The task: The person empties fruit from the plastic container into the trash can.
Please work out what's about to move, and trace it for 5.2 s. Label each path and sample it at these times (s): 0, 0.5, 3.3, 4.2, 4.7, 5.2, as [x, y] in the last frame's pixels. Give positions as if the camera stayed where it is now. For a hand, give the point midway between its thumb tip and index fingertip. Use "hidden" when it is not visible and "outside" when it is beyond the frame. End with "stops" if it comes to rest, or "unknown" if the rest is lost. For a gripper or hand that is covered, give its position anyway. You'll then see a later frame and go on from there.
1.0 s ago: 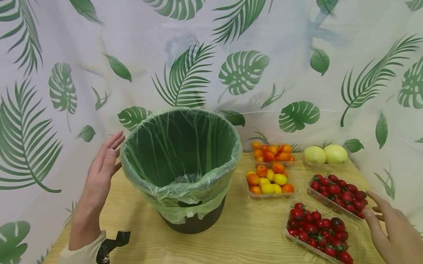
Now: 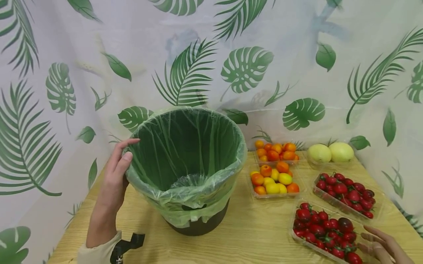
clear plastic cherry tomato container: [329, 234] [327, 235] [329, 205] [316, 163] [302, 139] [284, 121]
right hand: [360, 220] [349, 226] [363, 199] [357, 157] [341, 135] [325, 118]

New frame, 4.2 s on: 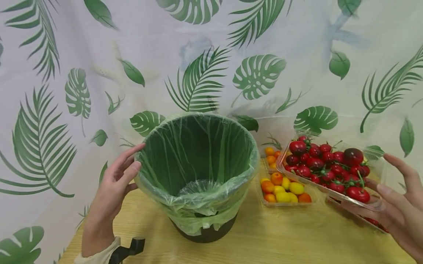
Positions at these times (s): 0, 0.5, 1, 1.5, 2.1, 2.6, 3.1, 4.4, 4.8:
clear plastic cherry tomato container: [330, 172] [316, 147] [298, 129] [279, 121] [256, 116] [239, 119] [233, 122] [231, 122] [229, 122]
right hand: [374, 167] [357, 144] [341, 126] [320, 118] [294, 115] [273, 117] [263, 121] [255, 128] [252, 131]

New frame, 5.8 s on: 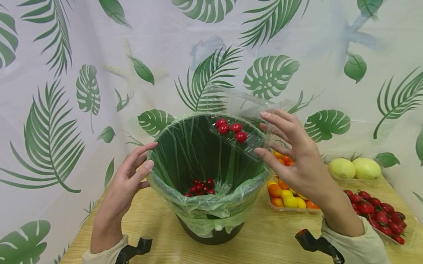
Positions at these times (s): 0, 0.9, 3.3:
clear plastic cherry tomato container: [241, 124] [254, 124] [322, 246]
right hand: [262, 136] [283, 136] [358, 233]

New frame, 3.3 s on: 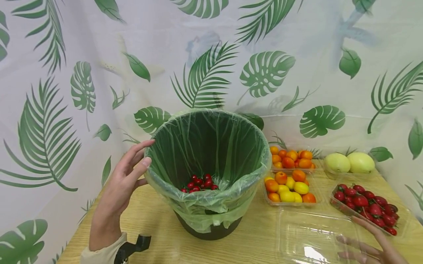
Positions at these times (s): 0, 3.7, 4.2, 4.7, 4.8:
clear plastic cherry tomato container: [367, 208] hidden hidden [345, 203] [345, 203]

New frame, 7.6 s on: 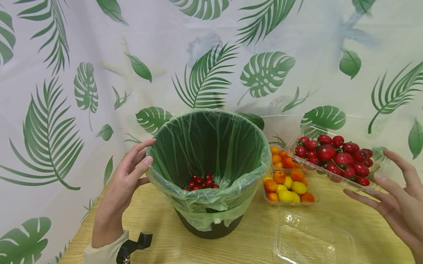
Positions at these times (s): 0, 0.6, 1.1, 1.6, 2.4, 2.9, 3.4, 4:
clear plastic cherry tomato container: [336, 156] [327, 139] [315, 127] [293, 116] [261, 113] [249, 113] [237, 117] [239, 119]
right hand: [375, 160] [368, 142] [358, 129] [334, 118] [299, 113] [284, 112] [270, 115] [270, 122]

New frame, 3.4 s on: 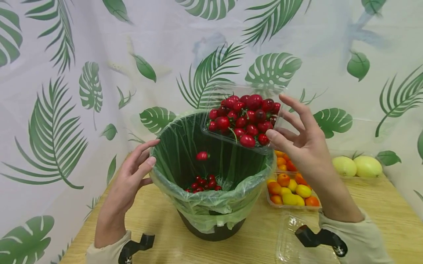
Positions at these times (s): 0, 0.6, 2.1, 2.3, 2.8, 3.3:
clear plastic cherry tomato container: [243, 119] [244, 121] [240, 122] [239, 123] [236, 123] [236, 125]
right hand: [276, 117] [276, 124] [268, 132] [268, 132] [264, 134] [261, 138]

